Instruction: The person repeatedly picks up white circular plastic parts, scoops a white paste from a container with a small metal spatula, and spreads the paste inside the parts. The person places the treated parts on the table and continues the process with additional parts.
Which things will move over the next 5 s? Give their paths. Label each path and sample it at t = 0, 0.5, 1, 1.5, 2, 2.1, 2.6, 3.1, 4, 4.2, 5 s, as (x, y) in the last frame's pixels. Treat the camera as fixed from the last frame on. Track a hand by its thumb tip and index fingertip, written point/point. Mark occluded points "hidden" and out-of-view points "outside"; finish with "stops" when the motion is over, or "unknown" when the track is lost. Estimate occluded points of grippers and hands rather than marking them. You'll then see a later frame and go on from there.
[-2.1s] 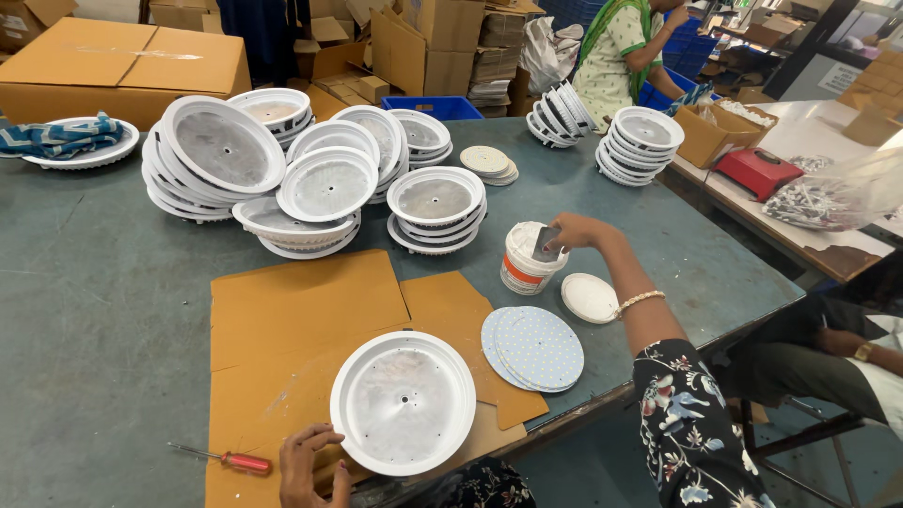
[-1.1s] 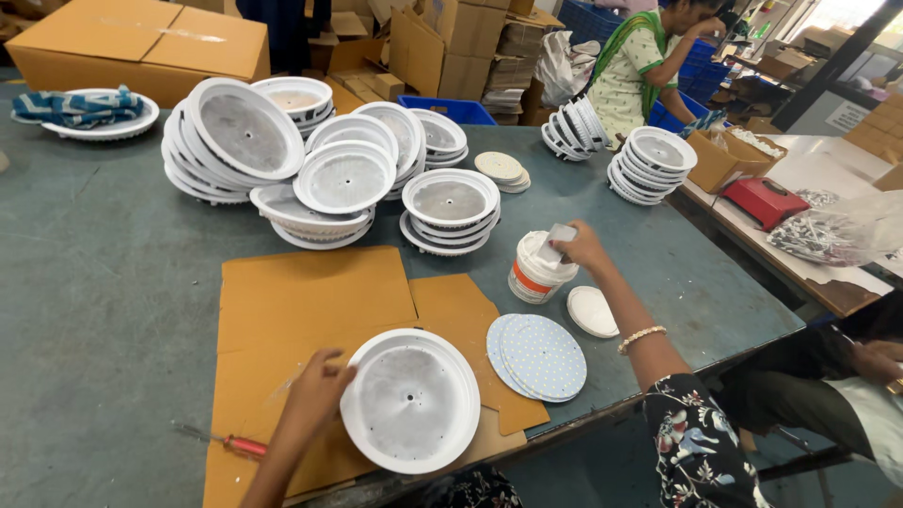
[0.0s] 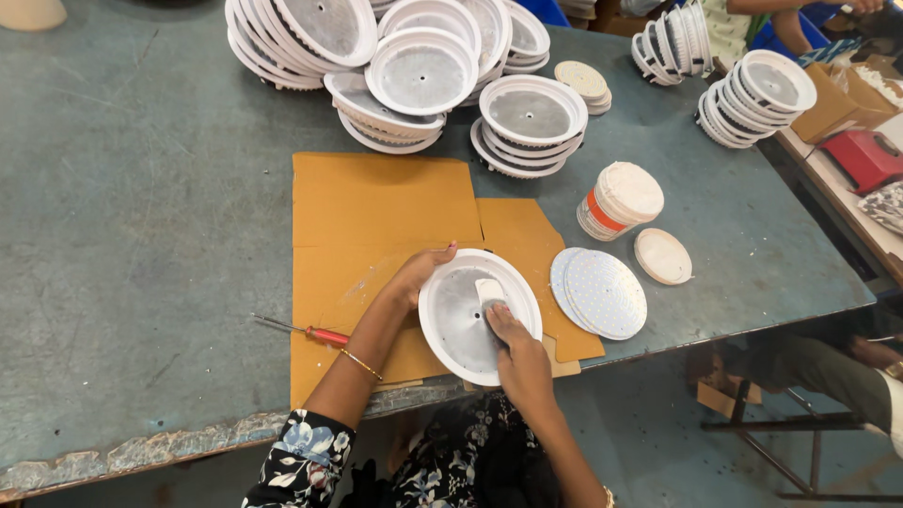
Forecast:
small metal spatula: (494, 303) (525, 302) (489, 263) (447, 305) (498, 348) (496, 326) (492, 345) (492, 283) (498, 308) (514, 320) (460, 354)
right hand: (505, 346)/(488, 308) (530, 307)/(525, 300) (481, 265)/(492, 277) (449, 313)/(432, 301) (525, 354)/(489, 347) (526, 334)/(503, 322) (500, 357)/(503, 351) (490, 298)/(483, 286) (498, 312)/(499, 296) (513, 326)/(517, 317) (482, 358)/(441, 340)

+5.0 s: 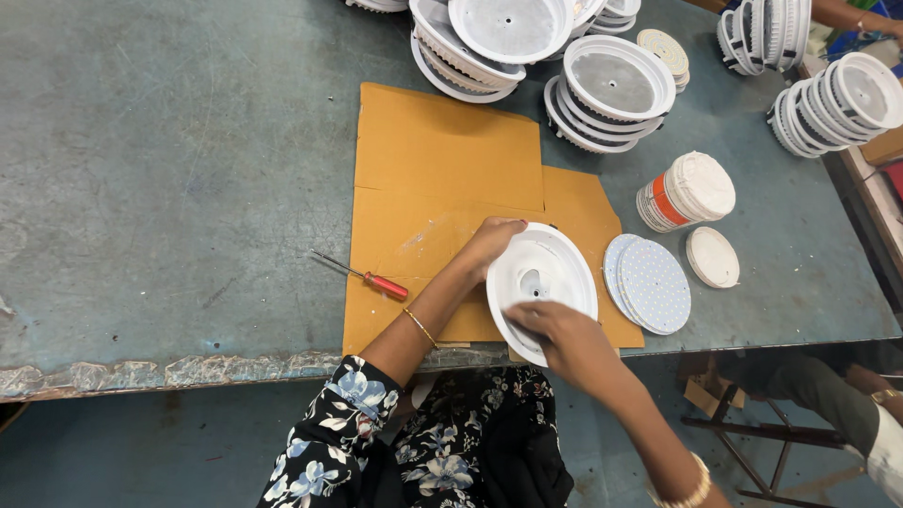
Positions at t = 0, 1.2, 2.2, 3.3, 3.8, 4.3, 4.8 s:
small metal spatula: (525, 327) (554, 288) (561, 303) (539, 295) (637, 300) (730, 178) (730, 176)
left hand: (523, 223)/(534, 235) (522, 219)/(533, 230) (526, 221)/(536, 232) (525, 222)/(535, 234) (535, 218)/(533, 212) (680, 339)/(675, 261) (690, 343)/(678, 255)
right hand: (547, 335)/(508, 311) (562, 289)/(548, 273) (567, 313)/(555, 292) (539, 304)/(522, 283) (635, 316)/(620, 295) (737, 186)/(739, 171) (734, 184)/(727, 176)

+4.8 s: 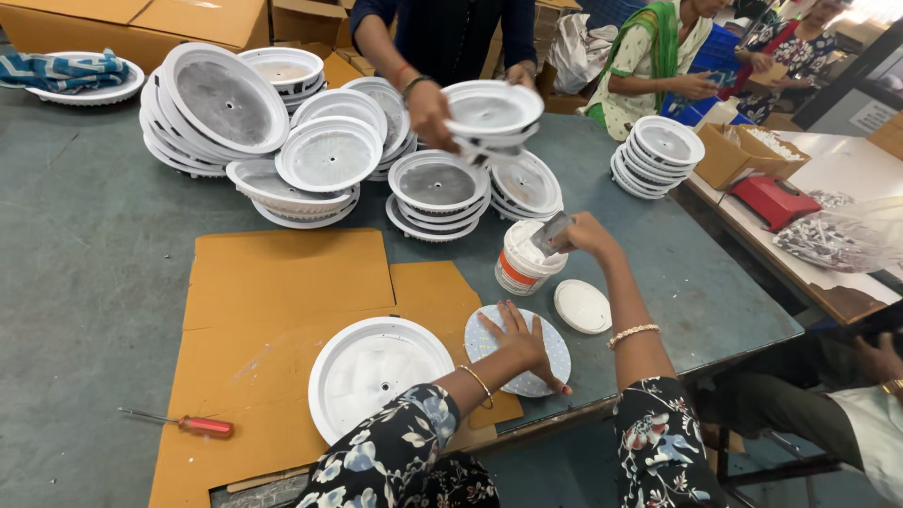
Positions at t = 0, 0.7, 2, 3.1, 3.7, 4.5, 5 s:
small metal spatula: (552, 234) (557, 222) (506, 211) (504, 238) (490, 277) (447, 376) (551, 250)
thin dotted LED disc: (522, 349) (470, 310) (424, 308) (422, 308) (425, 318) (387, 382) (364, 384)
left hand: (562, 398)/(532, 314) (461, 288)/(475, 283) (376, 283)/(429, 283) (378, 283)/(422, 277) (366, 299)/(429, 285) (322, 401)/(396, 350) (308, 404)/(377, 345)
right hand: (555, 240)/(552, 235) (556, 228)/(552, 221) (510, 210)/(503, 187) (510, 237)/(489, 225) (501, 283)/(507, 263) (450, 379)/(442, 374) (554, 254)/(554, 241)

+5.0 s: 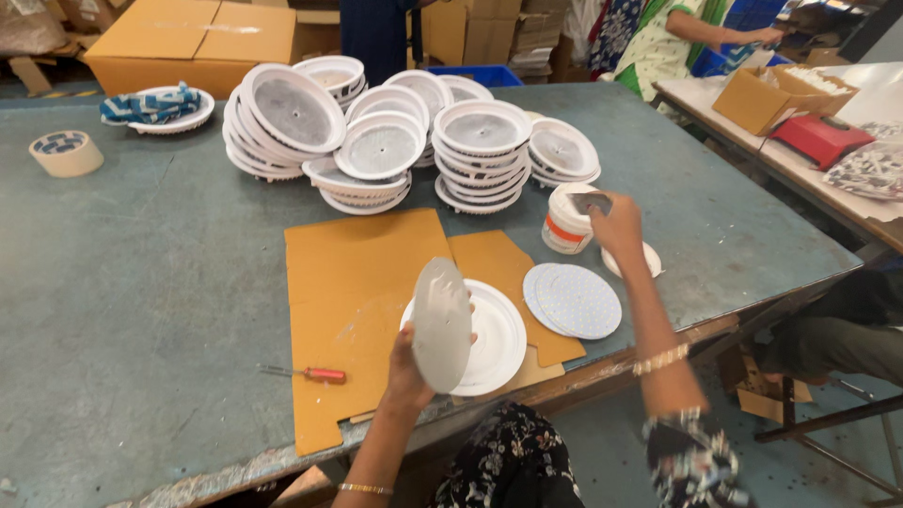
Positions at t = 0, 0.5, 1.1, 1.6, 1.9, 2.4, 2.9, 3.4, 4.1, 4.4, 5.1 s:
small metal spatula: (588, 205) (584, 198) (599, 161) (510, 244) (532, 252) (531, 248) (532, 256) (511, 310) (510, 324) (532, 271) (533, 312)
thin dotted LED disc: (442, 325) (439, 304) (521, 257) (491, 252) (485, 260) (501, 270) (502, 275) (486, 277) (489, 285) stops
left hand: (408, 329)/(450, 290) (388, 290)/(446, 271) (479, 236)/(519, 231) (448, 235)/(485, 220) (445, 251)/(487, 238) (490, 266)/(503, 236) (484, 258)/(511, 261) (442, 248)/(487, 238) (443, 259)/(483, 251) (449, 262)/(502, 258) (460, 274)/(488, 264)
right hand: (591, 208)/(590, 196) (588, 198)/(582, 188) (605, 160)/(600, 155) (519, 249)/(506, 234) (530, 254)/(526, 250) (528, 248)/(526, 240) (520, 265)/(515, 244) (521, 312)/(506, 293) (524, 331)/(499, 313) (536, 279)/(518, 262) (532, 316)/(526, 302)

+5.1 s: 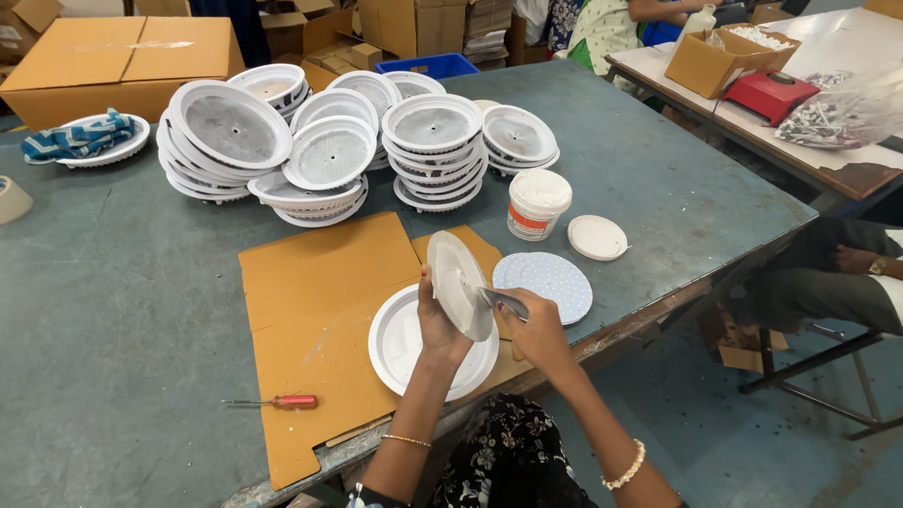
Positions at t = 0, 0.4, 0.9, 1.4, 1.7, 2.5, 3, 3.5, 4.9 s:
small metal spatula: (504, 302) (491, 314) (504, 289) (487, 286) (500, 289) (465, 326) (543, 297) (534, 308) (524, 313)
white round plastic housing: (433, 341) (433, 341) (433, 341) (433, 341) (433, 341) (433, 341) (433, 341) (433, 341) outside
thin dotted LED disc: (460, 285) (459, 283) (456, 291) (461, 294) (453, 290) (459, 296) (429, 305) (435, 339) outside
left hand: (424, 274)/(453, 259) (452, 288)/(441, 249) (420, 292)/(457, 269) (424, 293)/(460, 271) (414, 291)/(454, 265) (413, 288)/(466, 271) (426, 322)/(430, 262) (446, 356)/(430, 305) outside
right hand: (502, 307)/(496, 292) (483, 316)/(487, 315) (500, 289)/(496, 291) (486, 290)/(486, 289) (495, 291)/(495, 289) (484, 325)/(455, 310) (541, 300)/(543, 284) (533, 310)/(533, 295) (517, 318)/(521, 293)

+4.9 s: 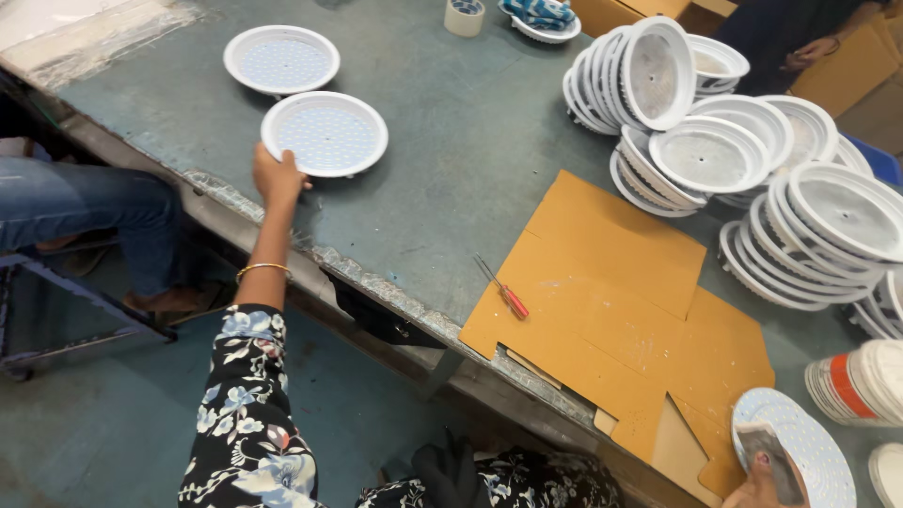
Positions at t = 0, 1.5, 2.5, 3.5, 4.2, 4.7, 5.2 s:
small metal spatula: (766, 459) (815, 482) (820, 484) (813, 481) outside outside outside
white paste tub with orange label: (861, 384) (890, 383) (862, 382) stops
white round plastic housing: (847, 213) (847, 213) (847, 213) (728, 320) (655, 335) stops
left hand: (287, 151)/(281, 145) (893, 423)/outside (829, 282)/(830, 238) (716, 341)/(725, 322) (667, 297)/(664, 295) (682, 278)/(689, 290) (682, 275)/(689, 286)
right hand: (755, 455)/(784, 441) (815, 484)/(818, 468) (816, 482)/(823, 467) (810, 480)/(820, 468) outside outside outside

